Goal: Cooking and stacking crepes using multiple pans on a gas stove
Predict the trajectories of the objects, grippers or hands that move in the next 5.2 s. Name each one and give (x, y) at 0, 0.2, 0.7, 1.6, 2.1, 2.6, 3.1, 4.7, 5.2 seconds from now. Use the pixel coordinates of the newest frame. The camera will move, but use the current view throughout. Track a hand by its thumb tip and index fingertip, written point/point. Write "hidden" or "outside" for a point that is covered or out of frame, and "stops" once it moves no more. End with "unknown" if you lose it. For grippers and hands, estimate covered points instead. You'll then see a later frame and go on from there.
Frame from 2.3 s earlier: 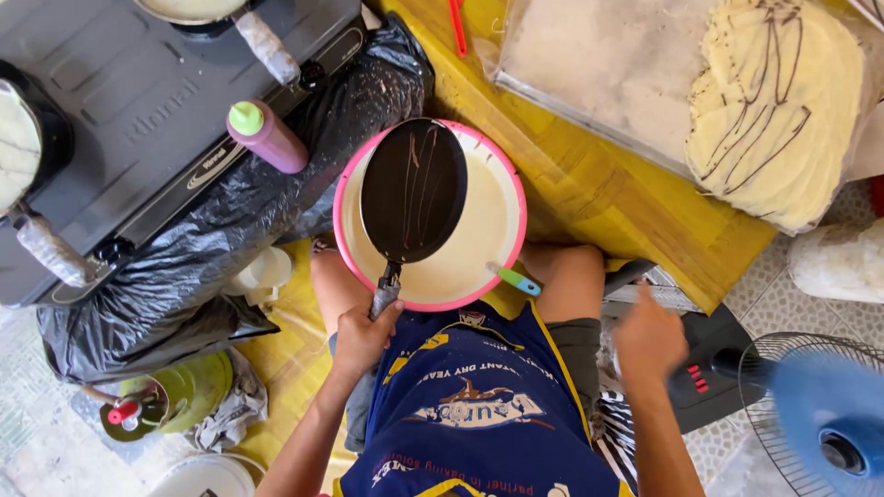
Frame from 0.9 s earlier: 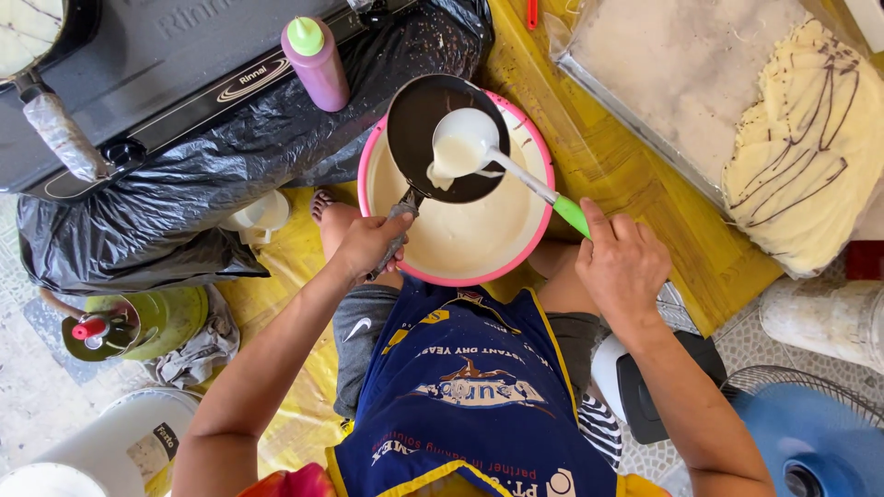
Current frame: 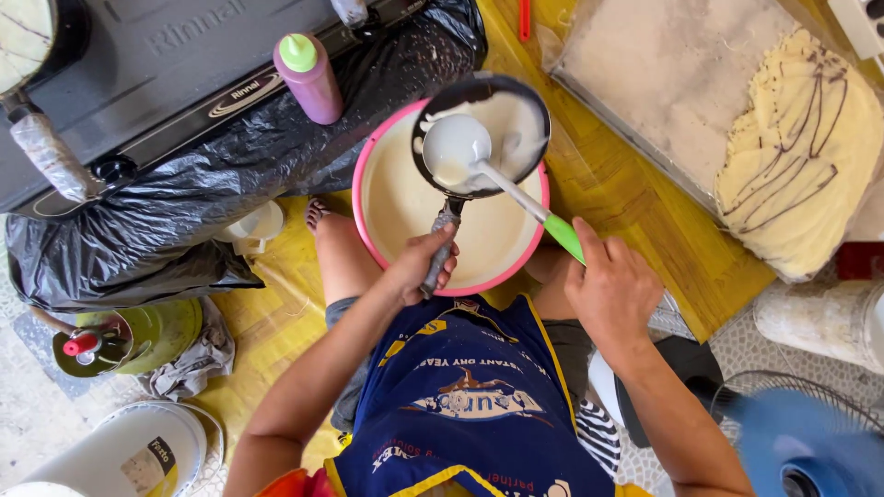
black crepe pan with wrapped handle: (481, 135) (489, 183) (513, 166) (494, 171) (469, 179) (427, 162) (318, 75) outside outside
black crepe pan with wrapped handle: (22, 41) (22, 41) (22, 41) (22, 41) (22, 41) (22, 41) outside (830, 118) (382, 24)
ladle with green handle: (519, 196) (542, 186) (585, 183) (520, 251) (507, 267) hidden hidden (549, 268) (549, 268)
crepe with chocolate lines: (19, 39) (19, 39) (19, 39) (19, 39) (19, 39) (19, 39) outside hidden (798, 153)
crepe with chocolate lines: hidden (489, 185) (512, 167) (492, 171) (468, 179) (429, 162) (323, 75) outside outside
left hand: (448, 224)/(454, 251) (447, 236)/(440, 262) (443, 266)/(429, 281) (393, 253)/(368, 244) (393, 247)/(377, 246) (397, 244)/(389, 249) (357, 227)/(368, 241) (246, 227)/(240, 227) (526, 228)/(500, 185)
right hand: (589, 254)/(576, 220) (586, 254)/(592, 216) (618, 262)/(629, 230) (556, 287)/(544, 269) (529, 292)/(514, 272) (337, 224)/(323, 207) outside (785, 224)/(840, 192) (528, 182)/(494, 183)

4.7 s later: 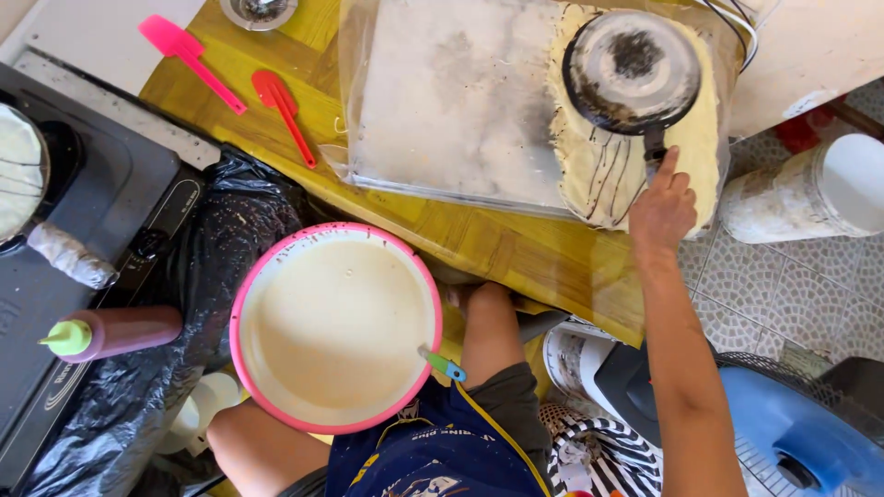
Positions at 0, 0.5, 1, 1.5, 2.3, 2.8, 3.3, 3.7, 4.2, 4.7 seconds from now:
black crepe pan with wrapped handle: (631, 73) (154, 260) outside (319, 328) (306, 310) outside (307, 339) (300, 306) (306, 274) (288, 280)
ladle with green handle: (439, 362) (439, 362) (439, 362) (439, 362) (439, 362) (439, 362) (418, 338) (407, 301) (327, 338) (282, 332)
purple squeeze bottle with green cap: (117, 331) (125, 324) (133, 317) (375, 377) (343, 312) (112, 347) (121, 342) stops
left hand: (156, 476)/(157, 473) (347, 397)/(314, 357) outside (322, 466)/(329, 484) (301, 465)/(313, 474) outside (305, 476)/outside (282, 435)/(264, 454) (270, 397)/(284, 414) (271, 415)/(305, 422)
right hand: (653, 191)/(676, 146) (339, 339)/(312, 355) (123, 363)/(139, 284) (341, 420)/(349, 346) (289, 345)/(327, 274) (124, 395)/(105, 317) (445, 332)/(440, 326) (466, 293)/(471, 281) (428, 338)/(408, 311) (402, 326)/(367, 313)

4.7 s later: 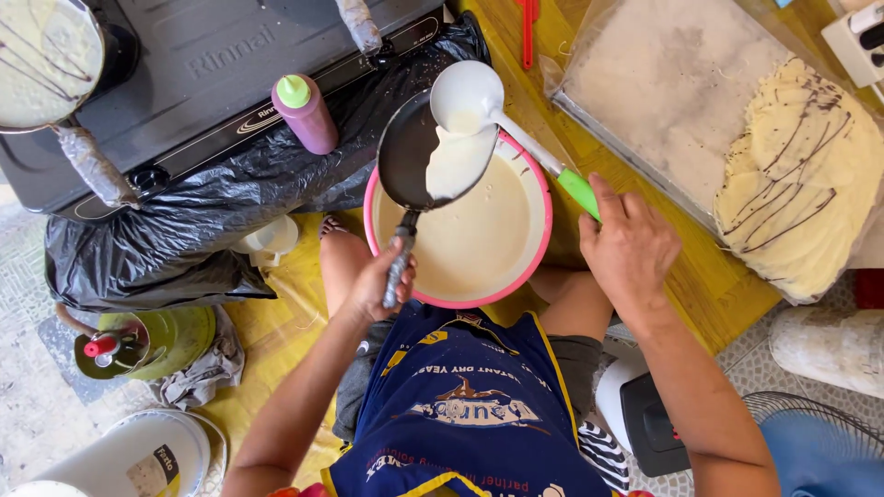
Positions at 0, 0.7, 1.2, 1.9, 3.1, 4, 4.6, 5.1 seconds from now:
black crepe pan with wrapped handle: (437, 149) (488, 192) (509, 180) (547, 193) (493, 191) (441, 179) outside outside
black crepe pan with wrapped handle: (356, 23) (356, 23) (356, 23) (356, 23) (356, 23) (356, 23) outside (657, 135)
ladle with green handle: (533, 149) (543, 182) (601, 180) (598, 171) (538, 261) (530, 293) stops
crepe with chocolate lines: outside outside outside outside outside outside outside (639, 149)
left hand: (398, 237)/(414, 262) (449, 227)/(441, 250) (445, 271)/(433, 280) (473, 285)/(468, 298) (408, 258)/(387, 253) (418, 275)/(418, 283) (347, 22)/(357, 41) (312, 28)/(377, 43)
right hand: (596, 211)/(592, 179) (590, 247)/(595, 216) (625, 256)/(641, 230) (631, 247)/(644, 217) (569, 298)/(561, 280) (477, 117)/(479, 107) outside (678, 271)/(642, 247)

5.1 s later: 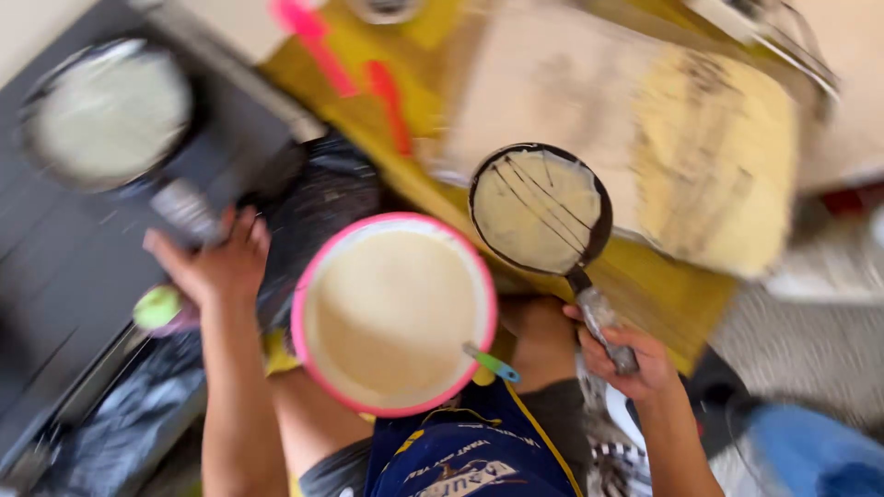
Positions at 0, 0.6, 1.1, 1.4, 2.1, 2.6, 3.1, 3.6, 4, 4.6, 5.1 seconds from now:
black crepe pan with wrapped handle: (540, 208) (726, 144) (349, 184) outside (337, 346) (418, 335) (159, 390) (138, 409) (304, 344) (349, 325) (362, 316)
purple squeeze bottle with green cap: (166, 311) (166, 311) (166, 311) (166, 311) (420, 396) (498, 358) (308, 296) (195, 304) stops
crepe with chocolate lines: (536, 210) (638, 192) (708, 179) stops
left hand: (160, 238)/(241, 210) (392, 347)/(416, 360) (480, 369)/(452, 322) outside/(234, 495) (353, 469)/(357, 482) (418, 456)/(418, 466) outside outside (342, 484)/outside (375, 467)/(375, 482) (380, 445)/(371, 478)
right hand: (612, 333)/(573, 310) (726, 258)/(756, 227) (493, 311)/(461, 356) (275, 359)/(289, 331) (401, 432)/(397, 349) (481, 398)/(502, 337) (291, 324)/(302, 258) (222, 317)/(202, 264) (300, 296)/(323, 281) (603, 395)/(605, 384) (558, 391)/(572, 366)

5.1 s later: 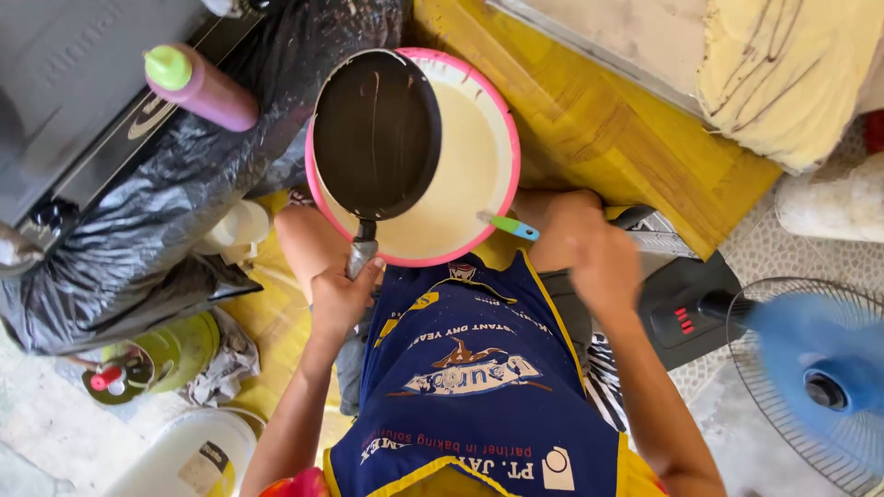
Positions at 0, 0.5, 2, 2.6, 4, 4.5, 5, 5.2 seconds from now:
black crepe pan with wrapped handle: (376, 134) (342, 170) (385, 84) (439, 141) (438, 164) (424, 142) (374, 135) (388, 138)
ladle with green handle: (508, 225) (502, 175) (453, 169) (490, 136) (495, 136) (458, 182) (499, 198) (485, 217)
left hand: (383, 262)/(371, 292) (338, 273)/(320, 290) (395, 215)/(407, 234) (389, 243)/(380, 261) (392, 271)/(390, 289) (392, 261)/(388, 277) (333, 251)/(299, 261) (320, 246)/(282, 256)
right hand: (568, 246)/(586, 226) (541, 188)/(541, 183) (549, 231)/(523, 202) (547, 211)/(554, 177) (545, 212)/(550, 184) (525, 240)/(525, 211) (544, 247)/(548, 222) (520, 251)/(511, 232)

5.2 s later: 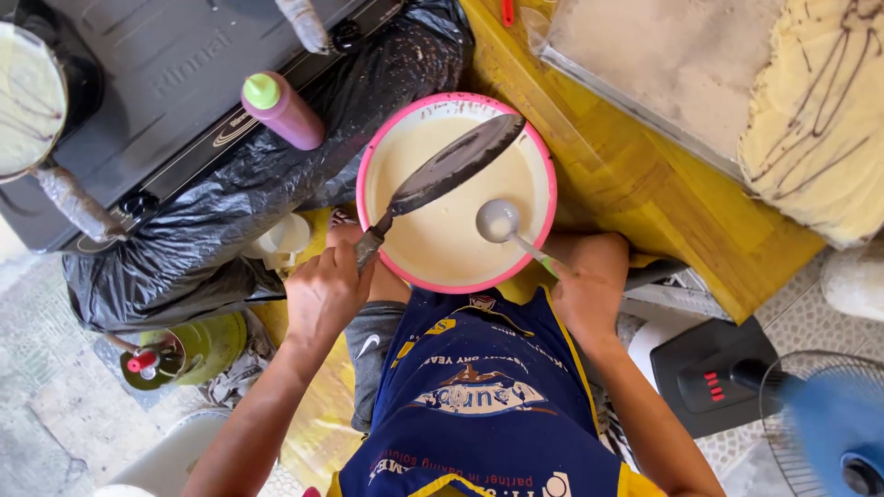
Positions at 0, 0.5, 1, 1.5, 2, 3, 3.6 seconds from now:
black crepe pan with wrapped handle: (25, 102) (25, 102) (25, 102) (25, 102) outside outside outside
black crepe pan with wrapped handle: (457, 163) (459, 170) (448, 171) (467, 176) (72, 47) hidden hidden
ladle with green handle: (528, 247) (516, 259) (525, 255) (534, 258) (542, 260) stops
crepe with chocolate lines: (25, 102) (25, 102) (25, 102) (25, 102) outside outside (878, 122)
left hand: (382, 254)/(347, 259) (391, 251)/(360, 255) (387, 258)/(367, 261) (441, 284)/(443, 295) (156, 179)/(185, 196) (237, 244)/(252, 269) (345, 254)/(332, 258)
right hand: (561, 284)/(553, 265) (530, 279)/(526, 273) (528, 273)/(531, 250) (140, 201)/(176, 206) outside (822, 211)/outside (833, 154)/outside

